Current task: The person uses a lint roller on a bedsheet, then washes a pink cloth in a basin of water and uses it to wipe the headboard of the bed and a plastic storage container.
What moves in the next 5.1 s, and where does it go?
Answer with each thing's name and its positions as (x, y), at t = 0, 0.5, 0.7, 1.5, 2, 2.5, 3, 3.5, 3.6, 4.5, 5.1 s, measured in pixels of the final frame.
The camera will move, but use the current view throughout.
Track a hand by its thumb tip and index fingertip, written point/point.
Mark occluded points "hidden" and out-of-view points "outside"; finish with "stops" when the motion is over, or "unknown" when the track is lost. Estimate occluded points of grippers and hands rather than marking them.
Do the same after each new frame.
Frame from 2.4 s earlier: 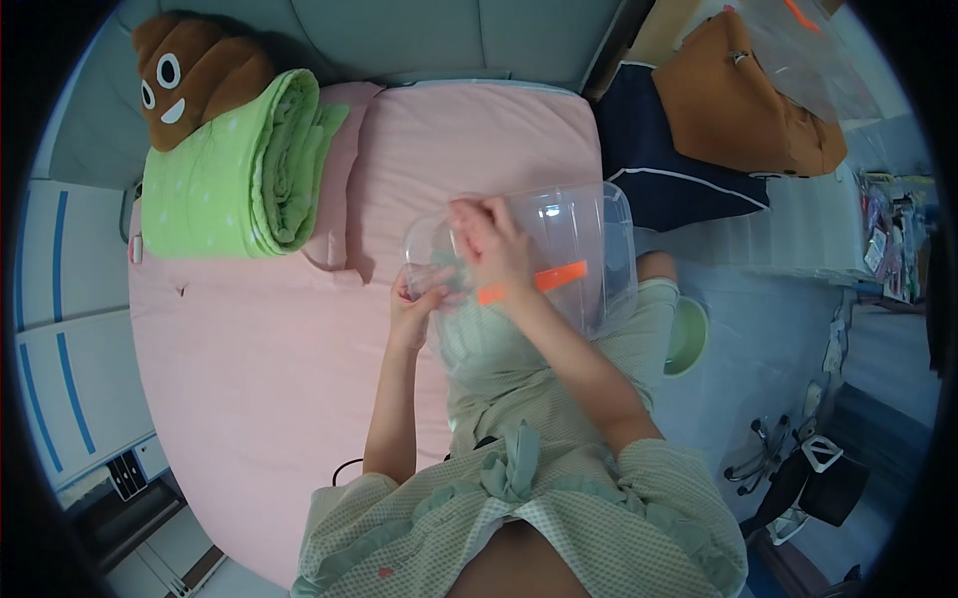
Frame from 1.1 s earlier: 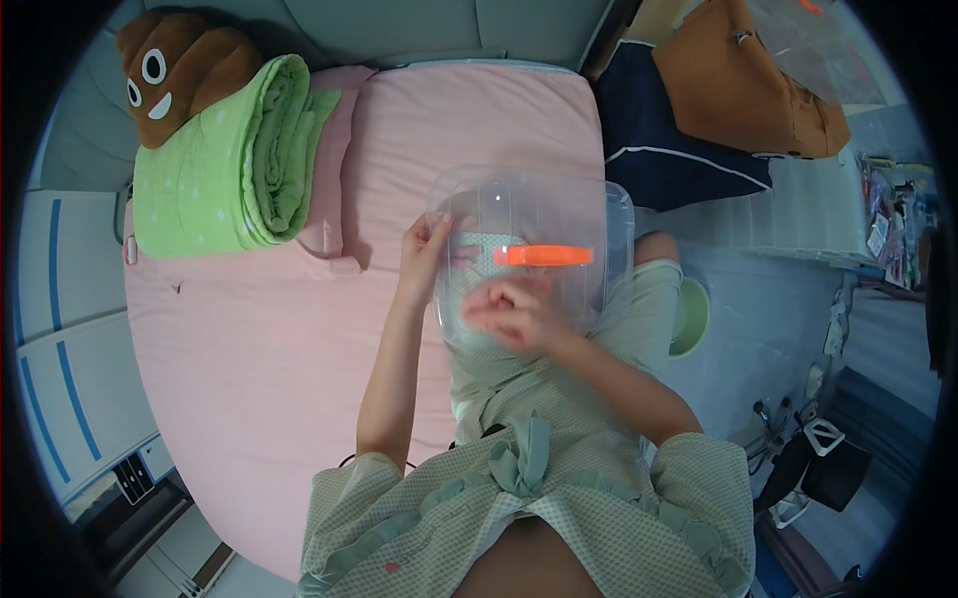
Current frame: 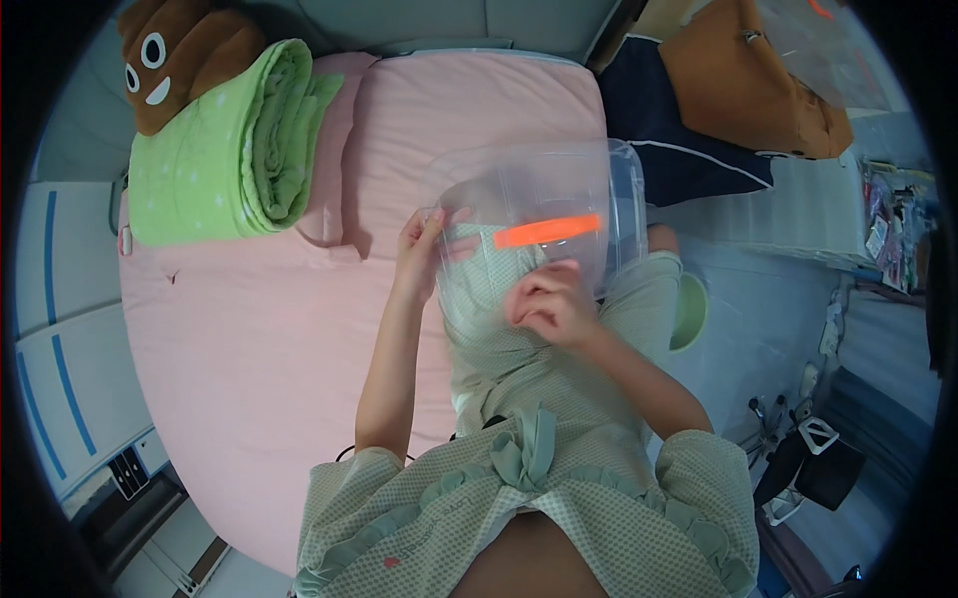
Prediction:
clear plastic storage container with orange handle: (539, 235) (515, 223) (512, 222) (527, 236) (525, 231) (528, 231) (526, 249) (538, 228) stops
pink cloth: (536, 289) (522, 255) (516, 258) (547, 225) (500, 212) (482, 154) (468, 145) (456, 259) (458, 257) (489, 151) (556, 175)
left hand: (436, 209)/(449, 215) (432, 312)/(428, 240) (401, 205)/(434, 196) (455, 277)/(467, 234) (460, 279)/(465, 234) (465, 281)/(466, 233) (473, 313)/(469, 277) (422, 179)/(432, 166) (428, 179)/(446, 173) (442, 207)/(435, 185) (454, 214)/(439, 183)
right hand: (523, 324)/(521, 323) (527, 269)/(516, 264) (509, 268)/(501, 258) (519, 241)/(521, 229) (486, 228)/(486, 218) (480, 160)/(473, 146) (463, 156)/(459, 141) (458, 280)/(444, 269) (458, 281)/(442, 267) (487, 169)/(474, 151) (553, 178)/(548, 154)

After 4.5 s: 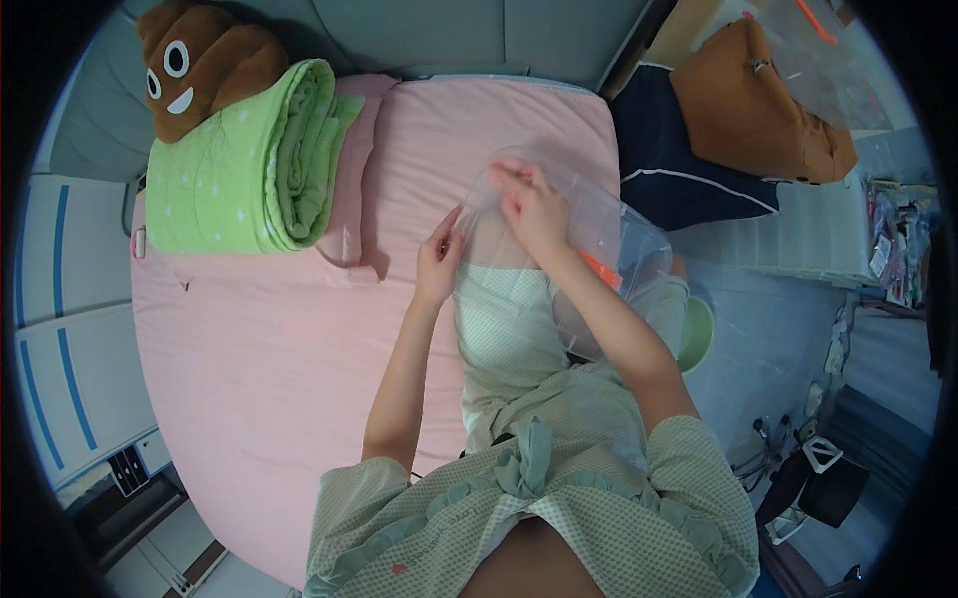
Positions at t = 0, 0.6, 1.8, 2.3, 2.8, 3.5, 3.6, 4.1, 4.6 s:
clear plastic storage container with orange handle: (561, 254) (555, 253) (560, 255) (564, 255) (569, 245) (538, 255) (538, 255) (581, 282) (576, 282)
pink cloth: (509, 179) (571, 204) (584, 212) (684, 273) (686, 265) (668, 287) (671, 281) (566, 220) (507, 216)
left hand: (461, 233)/(455, 210) (473, 240)/(459, 209) (474, 243)/(460, 206) (467, 241)/(454, 211) (458, 237)/(446, 208) (411, 254)/(390, 222) (420, 256)/(405, 223) (470, 270)/(466, 236) (480, 269)/(475, 235)
right hand: (506, 197)/(494, 179) (568, 207)/(564, 183) (584, 223)/(572, 201) (708, 265)/(702, 253) (692, 250)/(695, 232) (674, 290)/(669, 261) (676, 280)/(675, 251) (563, 228)/(560, 196) (505, 235)/(501, 213)

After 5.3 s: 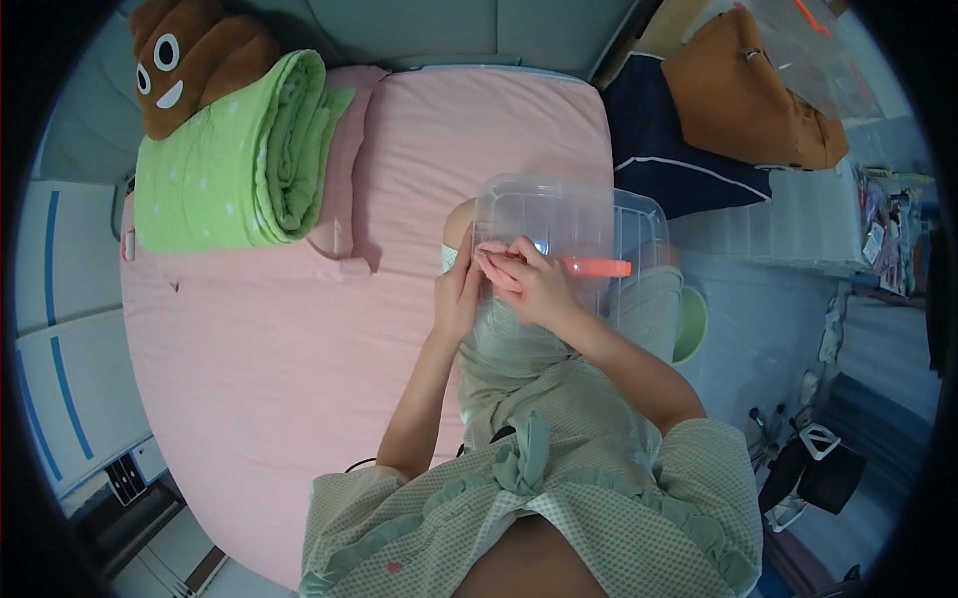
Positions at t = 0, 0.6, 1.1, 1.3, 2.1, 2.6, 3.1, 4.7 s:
clear plastic storage container with orange handle: (569, 266) (559, 262) (564, 259) (564, 260) (549, 265) (536, 258) (531, 270) (530, 296)
pink cloth: (497, 266) (498, 262) (498, 204) (488, 207) (501, 231) (492, 232) (486, 232) (531, 218)
left hand: (474, 259)/(466, 225) (463, 267)/(456, 234) (470, 271)/(455, 238) (460, 277)/(445, 243) (486, 175)/(477, 162) (414, 232)/(416, 233) (416, 259)/(418, 257) (486, 223)/(478, 221)
right hand: (499, 282)/(487, 251) (502, 274)/(488, 251) (495, 218)/(489, 190) (494, 222)/(481, 194) (505, 245)/(493, 222) (500, 246)/(484, 220) (488, 245)/(478, 227) (530, 231)/(521, 206)

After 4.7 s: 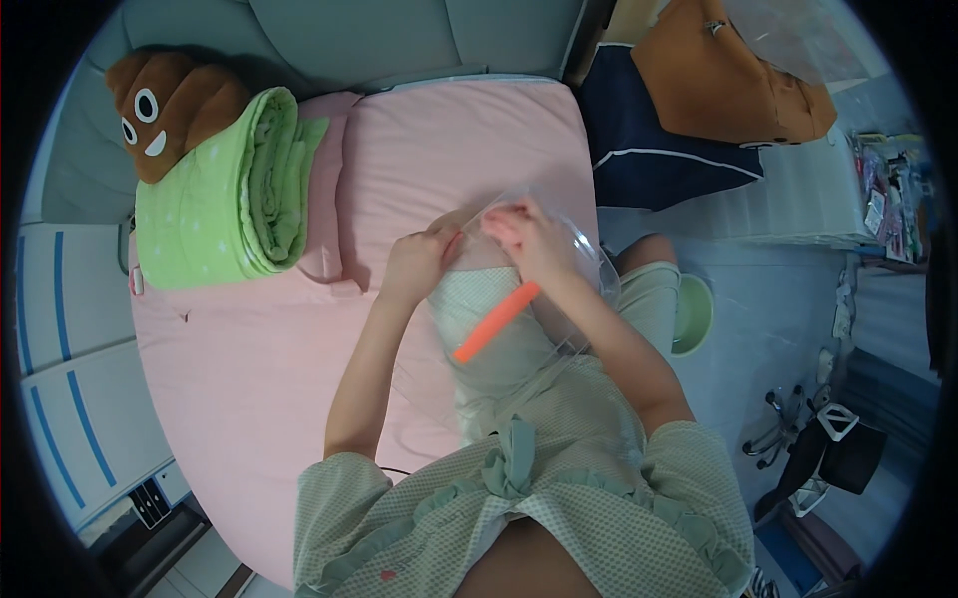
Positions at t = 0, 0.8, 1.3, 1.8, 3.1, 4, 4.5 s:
clear plastic storage container with orange handle: (509, 303) (505, 295) (508, 297) (513, 276) (522, 273) stops
pink cloth: (503, 227) (474, 192) (461, 234) (448, 218) (471, 210) (555, 198) (546, 183)
left hand: (458, 237)/(452, 235) (416, 272)/(415, 282) (413, 187)/(400, 166) (428, 191)/(423, 194) (426, 196)/(432, 186) stops
right hand: (504, 240)/(492, 216) (477, 202)/(463, 183) (470, 244)/(451, 226) (460, 237)/(444, 201) (474, 221)/(463, 201) (550, 205)/(552, 183) (545, 191)/(543, 165)

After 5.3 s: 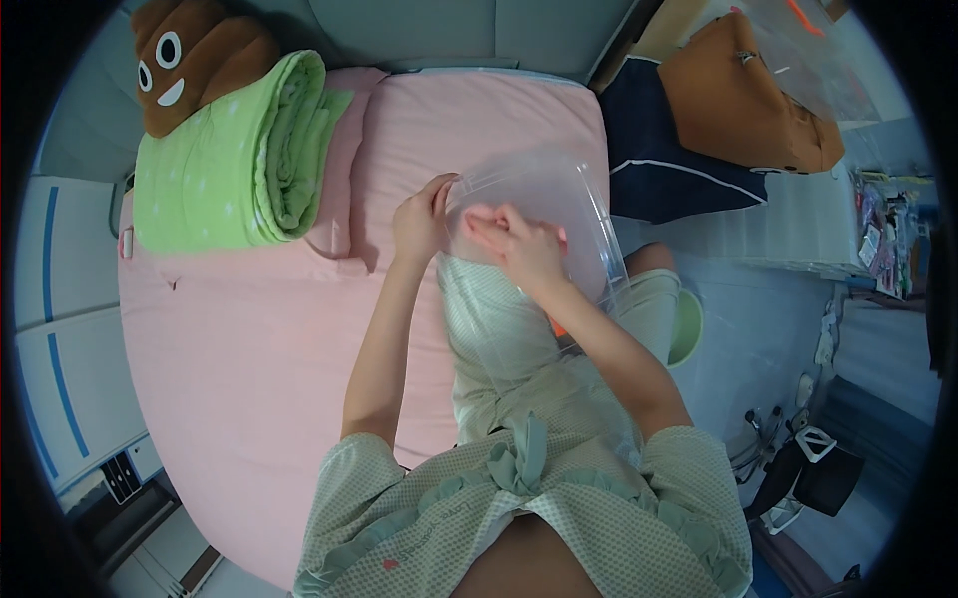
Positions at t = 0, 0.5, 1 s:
clear plastic storage container with orange handle: (536, 269) (536, 260) (533, 228)
pink cloth: (484, 226) (484, 277) (478, 238)
left hand: (447, 185)/(454, 179) (432, 191)/(440, 184) (395, 270)/(392, 249)
right hand: (493, 239)/(475, 222) (492, 287)/(478, 272) (483, 253)/(468, 231)

